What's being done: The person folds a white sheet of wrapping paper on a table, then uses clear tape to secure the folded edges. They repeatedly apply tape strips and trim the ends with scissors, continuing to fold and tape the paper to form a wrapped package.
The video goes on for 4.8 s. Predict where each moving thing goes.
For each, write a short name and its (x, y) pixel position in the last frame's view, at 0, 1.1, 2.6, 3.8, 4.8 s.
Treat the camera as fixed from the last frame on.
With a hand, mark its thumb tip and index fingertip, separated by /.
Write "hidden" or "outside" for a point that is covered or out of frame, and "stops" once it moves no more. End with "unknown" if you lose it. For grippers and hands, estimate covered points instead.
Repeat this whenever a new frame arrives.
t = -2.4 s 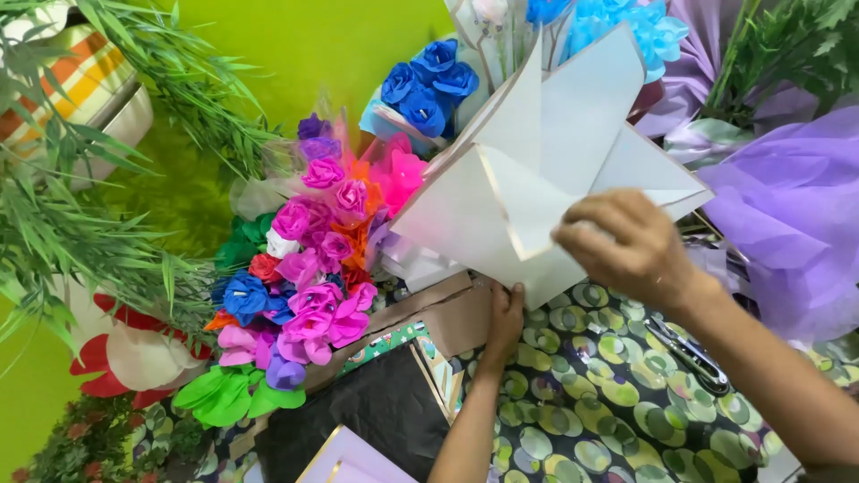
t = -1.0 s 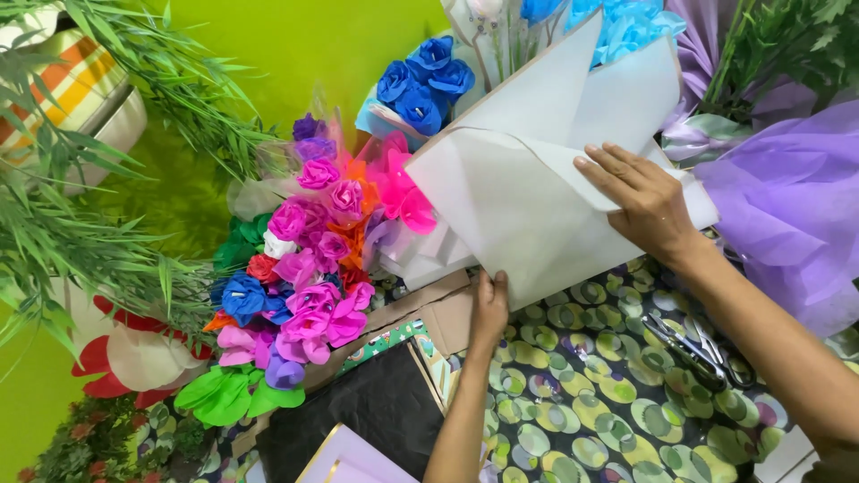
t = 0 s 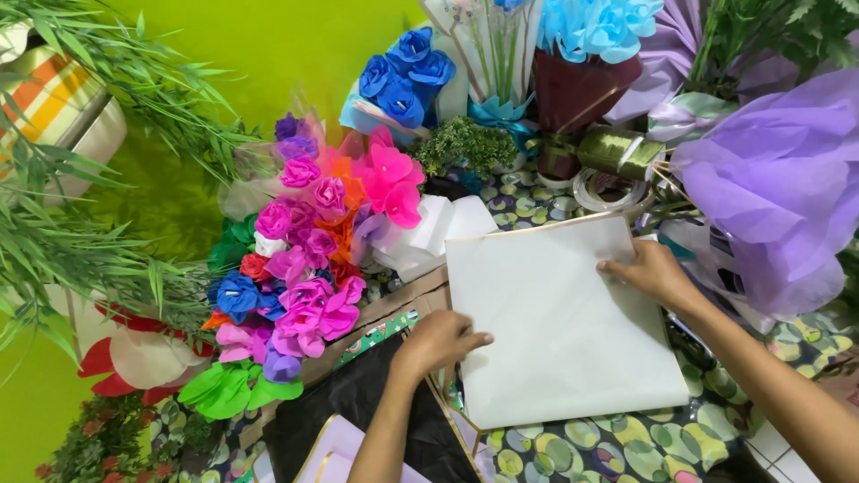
white gold-edged wrapping paper: (561, 322) (558, 329) (551, 328) (547, 350) (539, 354)
left hand: (491, 341)/(466, 351) (535, 292)/(526, 292) (471, 265)/(448, 255) (450, 292)/(446, 268) (512, 327)/(526, 315)
right hand: (598, 272)/(611, 261) (559, 312)/(562, 316) (563, 329)/(561, 320) (585, 315)/(567, 300) (578, 340)/(552, 317)

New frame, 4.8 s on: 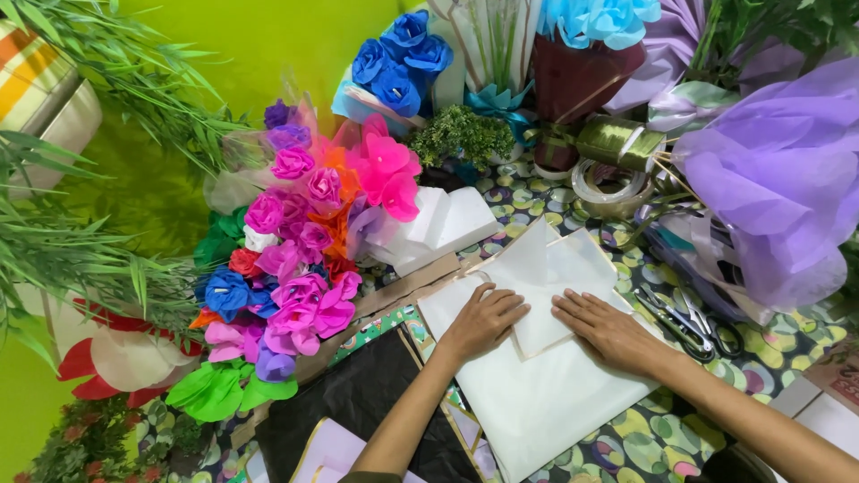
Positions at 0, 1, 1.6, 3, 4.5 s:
thin whitish tape roll: (607, 181) (595, 171) (527, 194) stops
left hand: (512, 322)/(526, 310) (514, 321)/(518, 318) (515, 321)/(518, 319) (514, 320)/(517, 319) (498, 285)/(491, 271)
right hand: (578, 335)/(552, 312) (593, 197)/(597, 193) (534, 221)/(535, 214) (603, 228)/(606, 229) (569, 313)/(587, 246)

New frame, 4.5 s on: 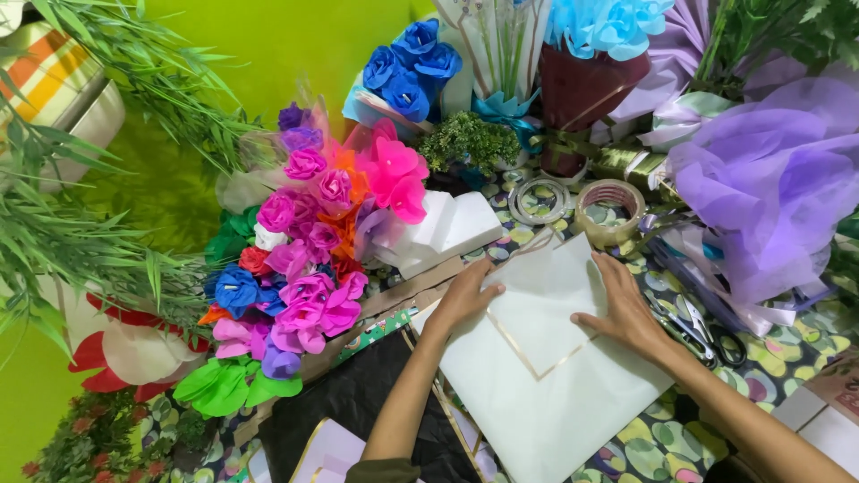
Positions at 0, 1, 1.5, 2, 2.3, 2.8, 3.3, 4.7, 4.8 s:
white gold-edged wrapping paper: (542, 356) (545, 357) (543, 359) (540, 362) (539, 364) (537, 360) (535, 360) (553, 331) (552, 334)
left hand: (503, 288)/(496, 274) (502, 277)/(504, 275) (506, 278)/(504, 273) (488, 286)/(487, 280) (486, 288)/(481, 285) (483, 285)/(479, 283) (484, 284)/(482, 283) (495, 247)/(492, 240) (499, 256)/(506, 248)
right hand: (572, 317)/(592, 251) (566, 259)/(560, 245) (543, 260)/(542, 259) (540, 264)/(533, 249) (553, 280)/(553, 264) (575, 285)/(561, 291) (581, 285)/(581, 292) (575, 288)/(548, 270) (575, 295)/(548, 275)

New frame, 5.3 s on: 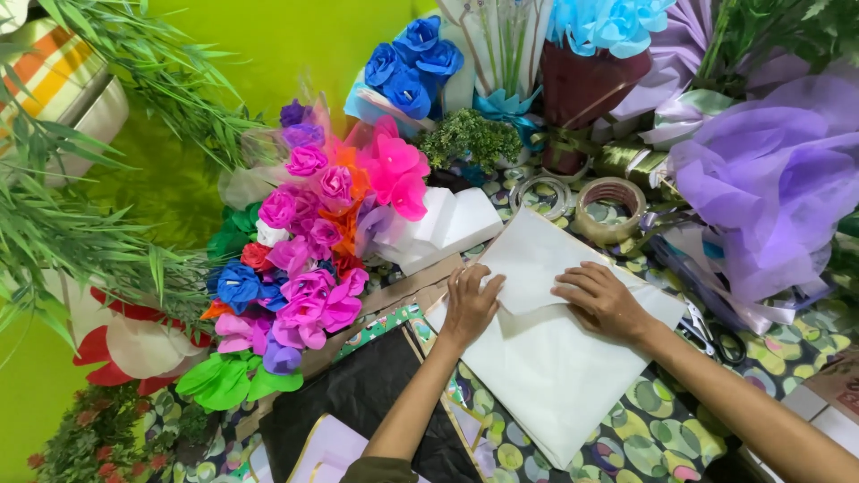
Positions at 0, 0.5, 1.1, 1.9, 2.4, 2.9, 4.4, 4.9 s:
left hand: (496, 294)/(501, 278) (526, 333)/(520, 332) (504, 320)/(517, 313) (520, 329)/(514, 332) (524, 312)/(516, 317) (525, 314)/(517, 315) (522, 300)/(515, 297) (518, 307)/(515, 298)
right hand: (565, 302)/(552, 293) (590, 334)/(578, 329) (584, 343)/(565, 325) (588, 325)/(597, 328) (575, 320)/(596, 327) (565, 316)/(584, 320) (578, 293)/(582, 291) (581, 299)/(579, 290)

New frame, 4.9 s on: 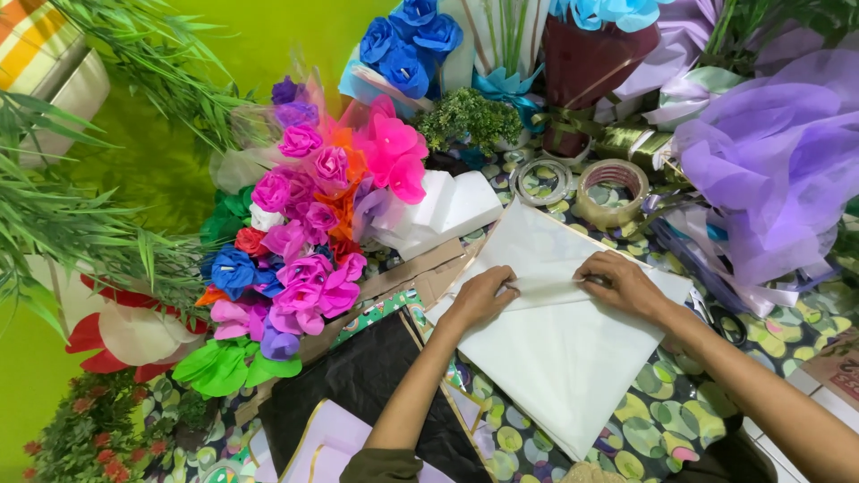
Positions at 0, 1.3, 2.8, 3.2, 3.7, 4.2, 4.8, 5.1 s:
wide clear tape roll: (612, 192) (612, 192) (612, 192) (612, 192) (612, 192) (610, 188) (572, 270) (585, 236)
left hand: (517, 294)/(514, 285) (518, 306)/(535, 294) (531, 291)/(526, 292) (532, 314)/(529, 306) (529, 314)/(537, 304) (551, 345)/(544, 311) (544, 323)/(540, 305) (534, 307)/(539, 295)
right hand: (581, 285)/(578, 276) (575, 303)/(564, 292) (560, 296)/(564, 295) (567, 314)/(565, 304) (576, 308)/(571, 304) (611, 224)/(606, 201) (584, 301)/(579, 298) (590, 265)/(587, 260)

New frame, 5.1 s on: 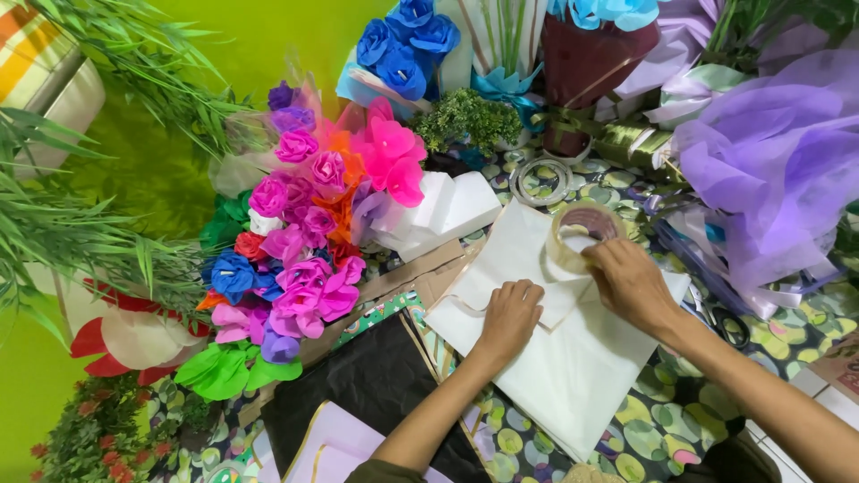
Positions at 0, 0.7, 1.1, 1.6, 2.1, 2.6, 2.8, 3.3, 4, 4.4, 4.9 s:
wide clear tape roll: (585, 236) (607, 184) stops
left hand: (536, 308)/(540, 295) (537, 306)/(541, 285) (540, 295)/(536, 287) (541, 284)/(538, 293) (528, 299)/(526, 292) (540, 301)/(539, 296) (538, 294)/(537, 293) (541, 294)/(540, 292) (535, 281)/(538, 278) (543, 290)/(553, 282) (550, 296)/(554, 288)
right hand: (592, 265)/(589, 260) (562, 290)/(553, 284) (573, 290)/(567, 283) (573, 292)/(569, 289) (567, 298)/(569, 291) (574, 295)/(574, 290) (568, 292)/(565, 275) (567, 291)/(561, 284) (566, 282)/(560, 275) (561, 285)/(556, 280) (554, 240)/(543, 222)

